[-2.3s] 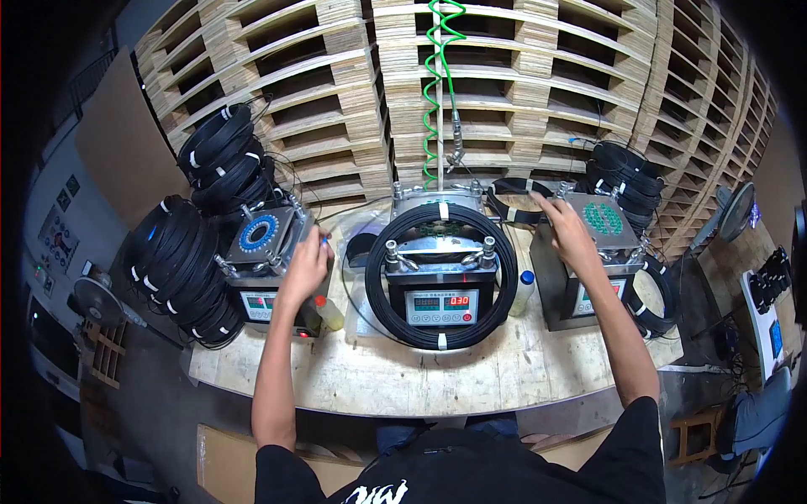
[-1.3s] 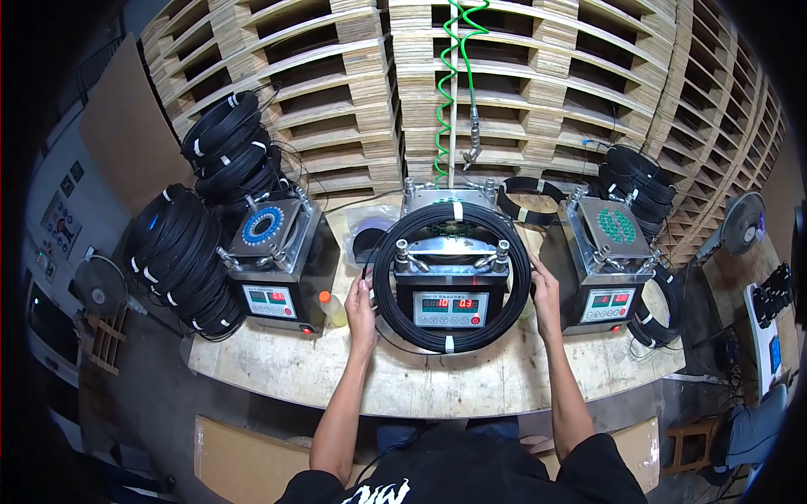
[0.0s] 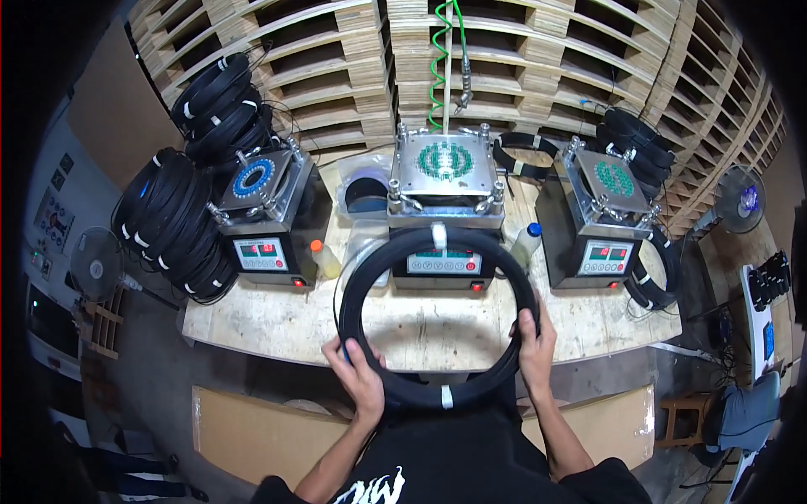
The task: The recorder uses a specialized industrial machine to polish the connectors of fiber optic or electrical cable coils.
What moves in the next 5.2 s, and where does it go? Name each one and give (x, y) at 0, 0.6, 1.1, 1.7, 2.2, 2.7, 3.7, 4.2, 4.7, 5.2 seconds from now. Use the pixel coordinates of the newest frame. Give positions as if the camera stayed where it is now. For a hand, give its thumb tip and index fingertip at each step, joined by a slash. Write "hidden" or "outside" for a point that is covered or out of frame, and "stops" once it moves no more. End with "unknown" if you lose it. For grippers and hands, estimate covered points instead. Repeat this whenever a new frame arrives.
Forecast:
black cable coil with white tape: (439, 318) (437, 355) stops
square metal plate with green sockets: (445, 163) (445, 163) (445, 163) (445, 163) (449, 135) (413, 121) (409, 114) (400, 115) stops
metal spray gun on green hose: (465, 91) (465, 91) (465, 91) (465, 91) (465, 91) (465, 91) (471, 98) (491, 94) (483, 141) (479, 149)
left hand: (350, 343)/(349, 339) (375, 352)/(371, 359) (383, 361)/(367, 360) (369, 182)/(376, 181) (413, 160)/(412, 138) (394, 156)/(393, 157) (392, 158)/(388, 174) stops
right hand: (523, 311)/(532, 287) (497, 337)/(498, 334) (495, 343)/(508, 333) (508, 175)/(510, 180) (488, 119)/(490, 130) (443, 85)/(436, 99) (459, 104)/(469, 86) (482, 86)/(482, 86) (470, 139)/(463, 129) (474, 147)/(458, 142)

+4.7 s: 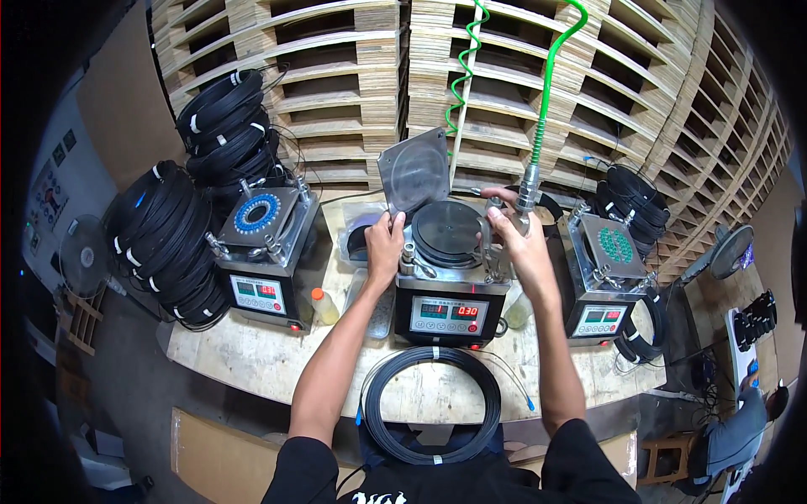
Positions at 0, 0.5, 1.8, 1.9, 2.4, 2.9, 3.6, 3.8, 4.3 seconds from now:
metal spray gun on green hose: (514, 227) (510, 236) (471, 188) (484, 184) (519, 195) (591, 244) (608, 269) (609, 265) (562, 229)
round black polishing pad: (449, 229) (449, 229) (449, 229) (449, 229) (449, 229) (449, 229) (454, 228) (457, 228) (432, 192)
left hand: (402, 214)/(396, 226) (401, 216)/(395, 221) (402, 216)/(396, 223) (401, 213)/(394, 222) (402, 214)/(397, 220) (447, 231)/(440, 214) (445, 256)/(465, 251) (442, 241)/(464, 228) (417, 213)/(427, 169)
right hand: (491, 211)/(484, 197) (495, 219)/(479, 211) (455, 173)/(443, 173) (470, 165)/(459, 163) (497, 186)/(488, 184) (553, 224)/(543, 223) (542, 241)/(531, 243) (534, 236)/(522, 237) (514, 209)/(502, 209)

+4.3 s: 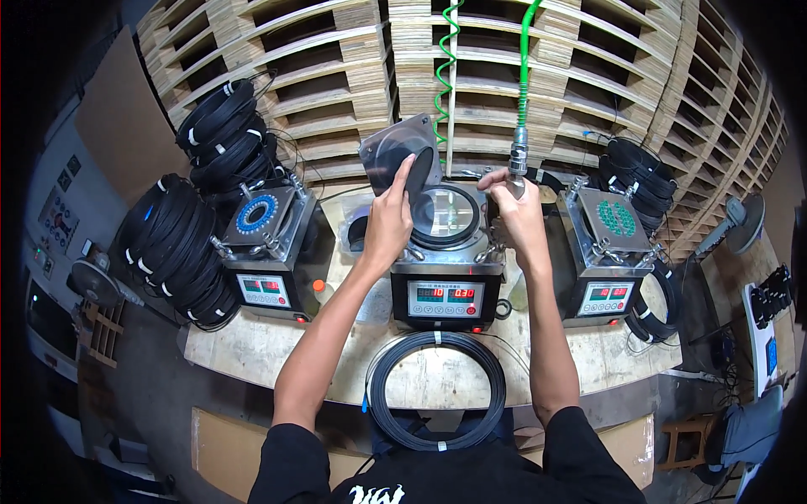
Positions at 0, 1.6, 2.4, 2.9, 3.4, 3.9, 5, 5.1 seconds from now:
square metal plate with green sockets: (396, 151) (396, 151) (396, 151) (404, 155) (406, 156) (410, 160) (394, 159) (396, 160)
metal spray gun on green hose: (513, 193) (549, 201) (487, 133) (461, 123) (471, 132) stops
round black polishing pad: (417, 176) (441, 213) stops
clear bottle with blue cap: (520, 296) (520, 296) (520, 296) (520, 296) (520, 296) (532, 277) (445, 182) (433, 180)
left hand: (404, 199)/(409, 155) (424, 234)/(448, 221) (370, 183)/(356, 178) (388, 201)/(373, 223) (383, 198)/(382, 216) (388, 197)/(382, 219) (394, 197)/(389, 215) (393, 198)/(390, 214)
right hand: (496, 185)/(485, 186) (535, 183)/(526, 181) (470, 121)/(477, 135) (450, 122)/(457, 121) (533, 225)/(540, 211) (519, 286)/(541, 269) (479, 168)/(469, 163) (467, 168)/(456, 162)

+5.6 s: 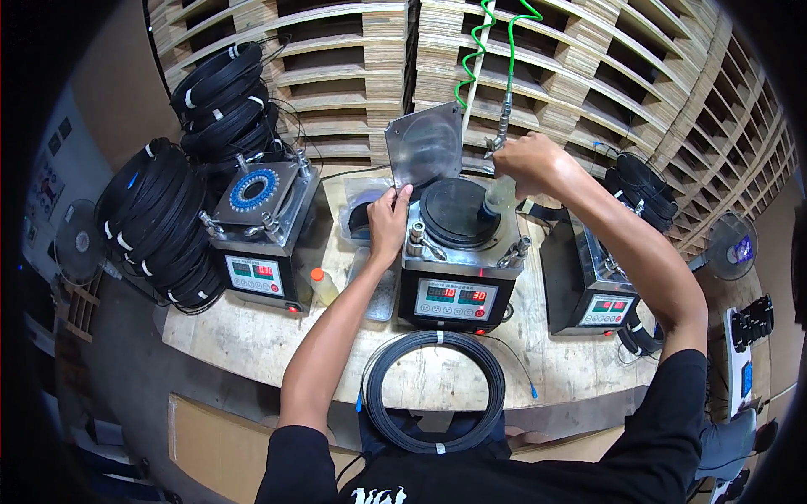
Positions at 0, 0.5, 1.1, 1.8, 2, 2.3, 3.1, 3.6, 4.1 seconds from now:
square metal plate with green sockets: (424, 146) (421, 145) (421, 145) (422, 147) (422, 144) (422, 149) (477, 173) (467, 201) (468, 202)
clear bottle with blue cap: (499, 197) (451, 182) (540, 223) (544, 313) (537, 315) stops
left hand: (409, 187)/(399, 205) (408, 187)/(400, 202) (402, 186)/(395, 202) (402, 186)/(390, 207) (401, 186)/(396, 198) (409, 188)/(403, 195) (428, 174)/(418, 157) (425, 198)/(419, 181) (417, 203)/(412, 189)
right hand: (523, 195)/(503, 181) (478, 178)/(459, 163) (539, 247)/(545, 212) (531, 308)/(559, 284) (552, 237)/(558, 220) (413, 106)/(412, 112) (515, 177)/(518, 155) (499, 211)/(507, 190) (507, 213)/(509, 200)

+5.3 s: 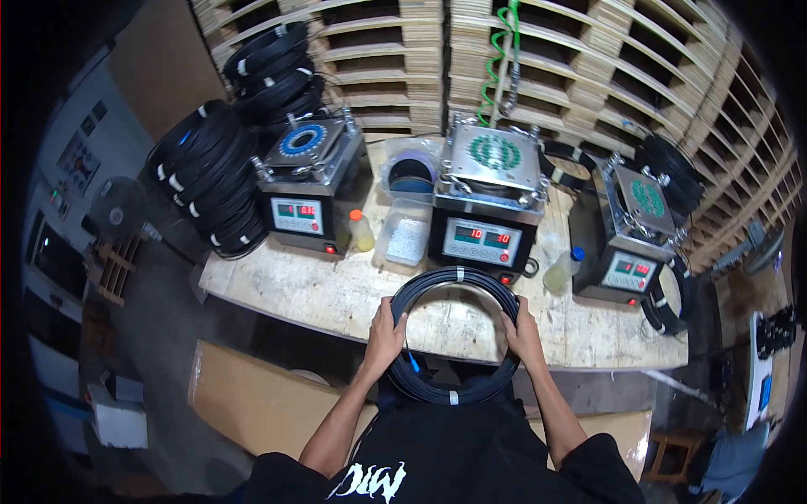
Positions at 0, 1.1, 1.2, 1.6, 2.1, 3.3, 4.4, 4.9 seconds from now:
black cable coil with white tape: (454, 335) (272, 184) (277, 185) (305, 187) (307, 192) (301, 189) stops
left hand: (403, 319)/(393, 305) (213, 166)/(224, 156) (225, 160)/(237, 144) (265, 140)/(275, 127) (270, 142)/(279, 139) (279, 85)/(268, 90) (310, 117)/(315, 106) (308, 108)/(308, 95)
right hand: (504, 317)/(513, 302) (316, 143)/(332, 126) (318, 140)/(336, 128) (344, 149)/(366, 145) (359, 164)/(368, 160) (372, 101)/(384, 99) (324, 125)/(330, 126) (331, 131)/(335, 129)

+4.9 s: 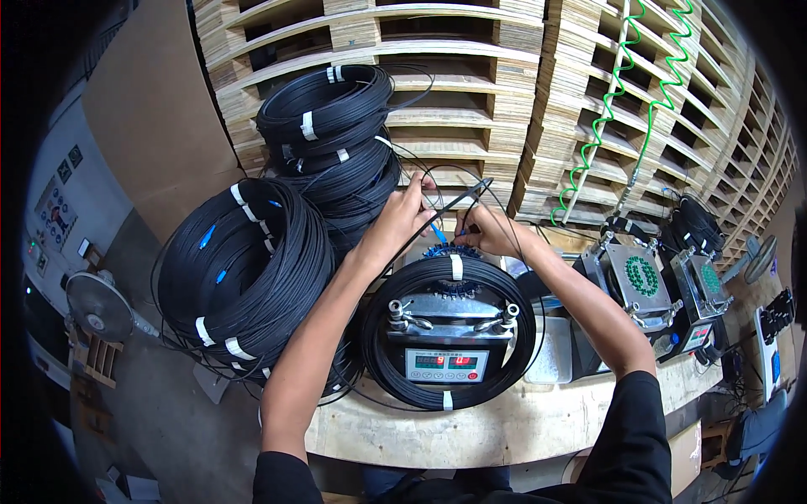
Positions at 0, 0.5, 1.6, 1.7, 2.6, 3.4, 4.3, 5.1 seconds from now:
left hand: (435, 211)/(431, 189) (441, 236)/(438, 211) (448, 243)/(454, 226) (449, 241)/(450, 224) (447, 246)/(446, 234) (456, 236)/(443, 232) (451, 243)/(440, 234) (448, 242)/(441, 235)

